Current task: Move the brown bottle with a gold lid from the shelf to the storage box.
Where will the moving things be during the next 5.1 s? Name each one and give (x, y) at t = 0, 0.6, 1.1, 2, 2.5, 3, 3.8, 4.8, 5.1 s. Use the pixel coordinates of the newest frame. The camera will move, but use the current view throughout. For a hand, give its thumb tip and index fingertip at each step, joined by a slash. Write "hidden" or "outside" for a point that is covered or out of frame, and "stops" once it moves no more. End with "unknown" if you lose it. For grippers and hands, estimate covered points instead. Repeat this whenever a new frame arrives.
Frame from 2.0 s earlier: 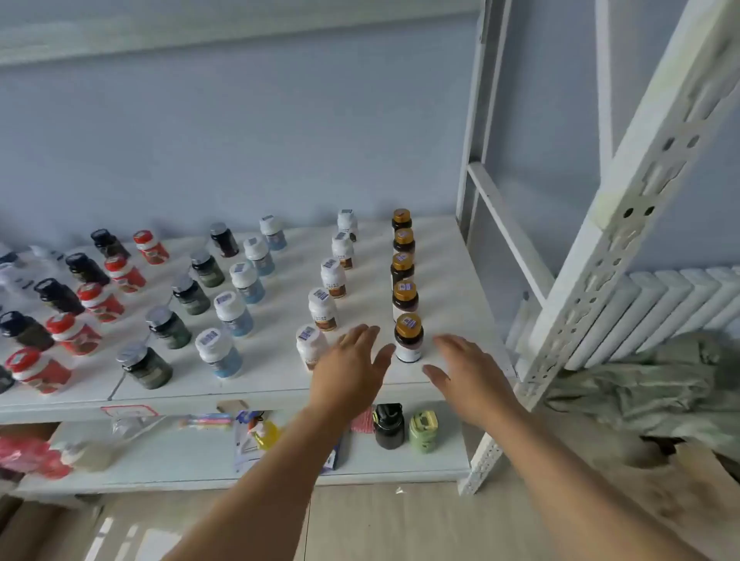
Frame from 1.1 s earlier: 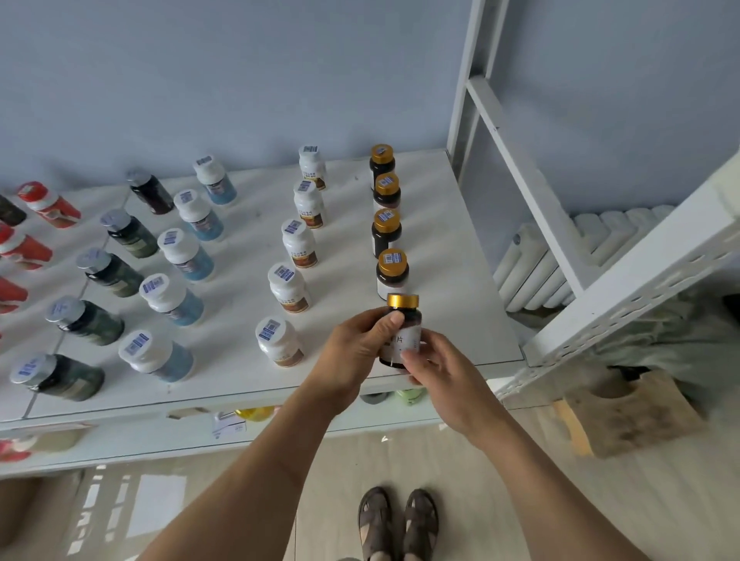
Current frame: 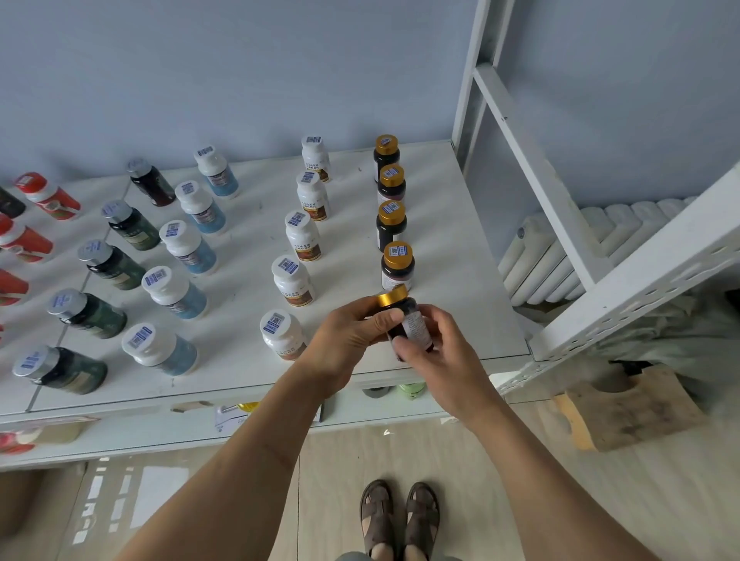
brown bottle with gold lid: (397, 264) (397, 264) (397, 264) (404, 241) (408, 226) (402, 236) (396, 269) stops
brown bottle with gold lid: (391, 222) (391, 222) (391, 222) (391, 222) (391, 222) (391, 222) (391, 222) (405, 182) (398, 183)
left hand: (400, 312)/(408, 303) (407, 323)/(400, 296) (385, 245)/(379, 243) (409, 222)/(408, 225) (406, 215)/(407, 210) (408, 224)/(410, 211) (381, 228)/(378, 222) (402, 162)/(405, 166) (397, 162)/(400, 169)
right hand: (396, 336)/(407, 312) (392, 339)/(402, 305) (413, 286)/(421, 251) (403, 256)/(410, 236) (404, 234)/(409, 217) (394, 251)/(403, 225) (385, 295)/(391, 257) (388, 197)/(409, 182) (389, 201)/(406, 185)

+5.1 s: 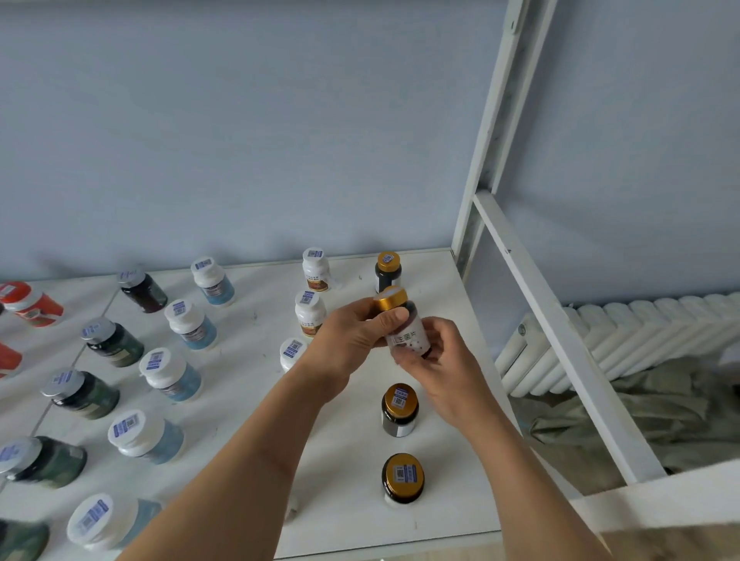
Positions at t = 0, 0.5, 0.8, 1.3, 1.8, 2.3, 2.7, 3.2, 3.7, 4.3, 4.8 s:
brown bottle with gold lid: (404, 323) (408, 328) (402, 348) stops
brown bottle with gold lid: (394, 304) (394, 304) (394, 304) (394, 304) (395, 281) (400, 282) (409, 282) (402, 290) (399, 302) stops
brown bottle with gold lid: (388, 270) (388, 270) (388, 270) (388, 270) (388, 270) (388, 270) (388, 270) (388, 270) (388, 270) (388, 270) (399, 252)
left hand: (404, 311)/(406, 306) (420, 323)/(418, 311) (379, 331)/(371, 312) (369, 315)/(364, 300) (403, 257)/(397, 259) (397, 257)/(402, 266) (405, 263)/(406, 270) (405, 269)/(409, 274) (375, 287)/(367, 283) (375, 276)/(368, 268) (383, 227)/(380, 234)
right hand: (394, 346)/(412, 323) (395, 343)/(407, 310) (392, 366)/(399, 331) (408, 313)/(417, 290) (385, 287)/(396, 273) (401, 288)/(405, 279) (395, 297)/(418, 284) (397, 298)/(408, 275) (389, 320)/(401, 290) (406, 277)/(414, 263) (388, 256)/(397, 241)

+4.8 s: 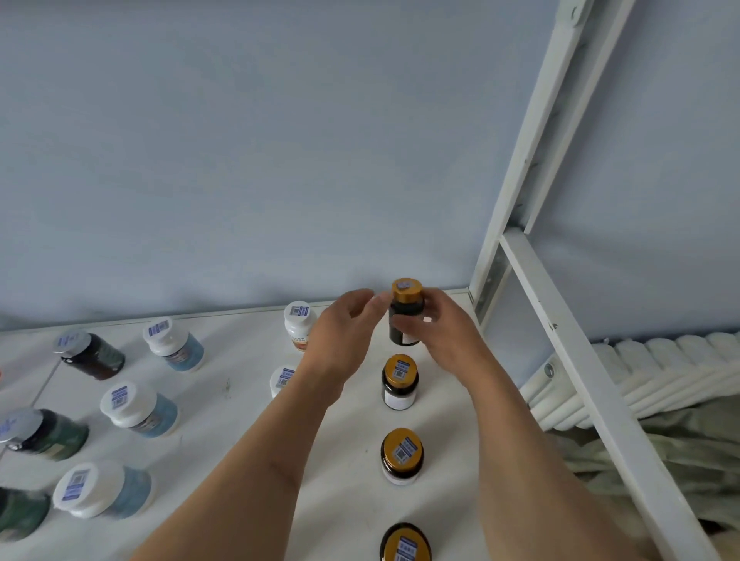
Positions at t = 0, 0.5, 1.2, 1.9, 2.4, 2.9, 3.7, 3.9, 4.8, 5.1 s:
brown bottle with gold lid: (406, 311) (410, 325) (388, 322) outside hidden hidden hidden outside outside outside
left hand: (384, 290)/(380, 293) (400, 299)/(411, 303) (384, 285)/(396, 290) outside unknown
right hand: (392, 318)/(403, 295) (389, 351)/(418, 319) (381, 342)/(394, 319) outside/(211, 555) unknown

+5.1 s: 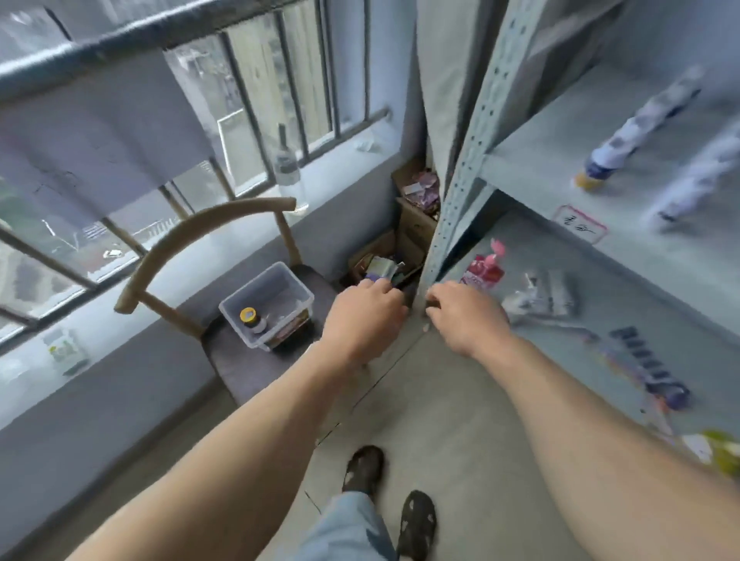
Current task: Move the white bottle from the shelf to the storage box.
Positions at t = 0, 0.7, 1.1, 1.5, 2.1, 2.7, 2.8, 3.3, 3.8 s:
left hand: (406, 302)/(398, 302) outside outside outside outside outside outside outside outside
right hand: (426, 303)/(429, 302) outside outside outside outside outside outside outside outside

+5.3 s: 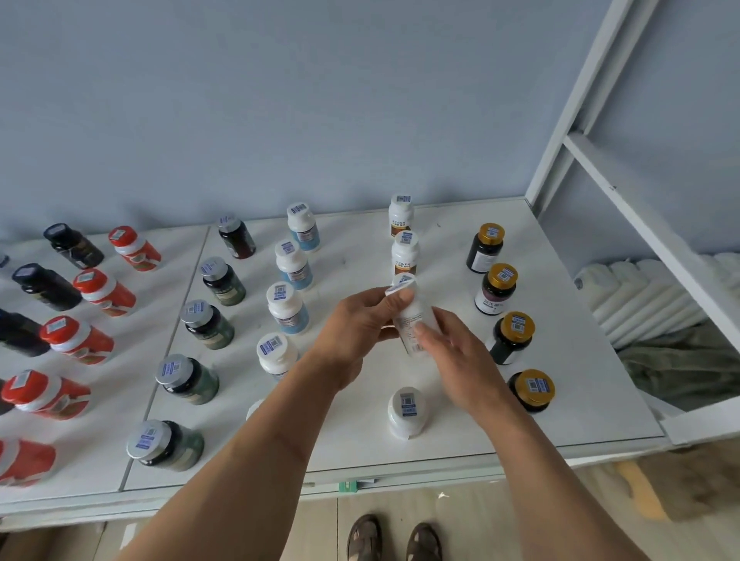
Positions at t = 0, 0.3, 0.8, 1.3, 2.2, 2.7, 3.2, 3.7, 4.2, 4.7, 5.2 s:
white bottle with orange label: (414, 320) (412, 314) (412, 323) (406, 344) stops
white bottle with orange label: (402, 280) (402, 280) (402, 280) (402, 280) (407, 279) (410, 265) (418, 273) (413, 271) (404, 288) (400, 297) (399, 297)
left hand: (407, 292)/(414, 299) (407, 288)/(415, 290) (409, 301)/(415, 299) (386, 302)/(374, 297) (400, 256)/(393, 260) (405, 235)/(409, 254) (410, 243)/(418, 254) (411, 236)/(421, 247) (382, 242)/(372, 240) (380, 247)/(374, 245) (382, 219)/(385, 229)
right hand: (410, 324)/(416, 310) (411, 320)/(420, 302) (406, 326)/(414, 305) (388, 367)/(407, 326) (386, 275)/(404, 259) (399, 274)/(413, 261) (396, 283)/(423, 273) (409, 267)/(421, 263) (387, 300)/(405, 271) (386, 292)/(403, 264) (393, 249)/(408, 238)

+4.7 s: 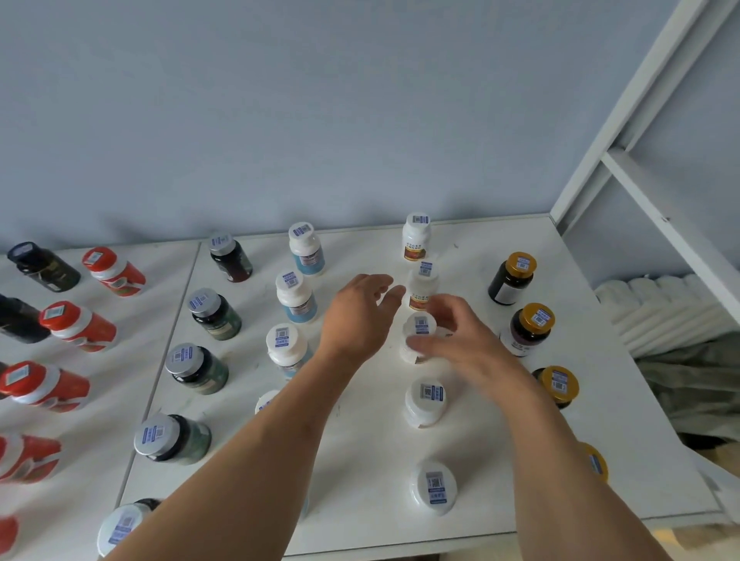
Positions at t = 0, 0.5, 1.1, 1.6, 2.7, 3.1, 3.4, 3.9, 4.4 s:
white bottle with orange label: (423, 283) (426, 273) (440, 275) (432, 276) (422, 272) (414, 288) stops
white bottle with orange label: (416, 236) (416, 236) (416, 236) (416, 236) (416, 236) (416, 236) (416, 236) (423, 215) (435, 236)
left hand: (398, 282)/(389, 277) (402, 251)/(404, 260) (434, 245)/(438, 259) (428, 240)/(439, 254) (390, 252)/(379, 242) (392, 260)/(381, 252) (397, 247)/(385, 240) (405, 201)/(397, 216) (431, 208)/(432, 229)
right hand: (405, 336)/(423, 298) (411, 280)/(426, 264) (421, 288)/(445, 267) (428, 284)/(444, 273) (407, 285)/(426, 254) (401, 299)/(418, 267) (413, 235)/(436, 223) (406, 212)/(425, 206) (417, 251)/(440, 236)

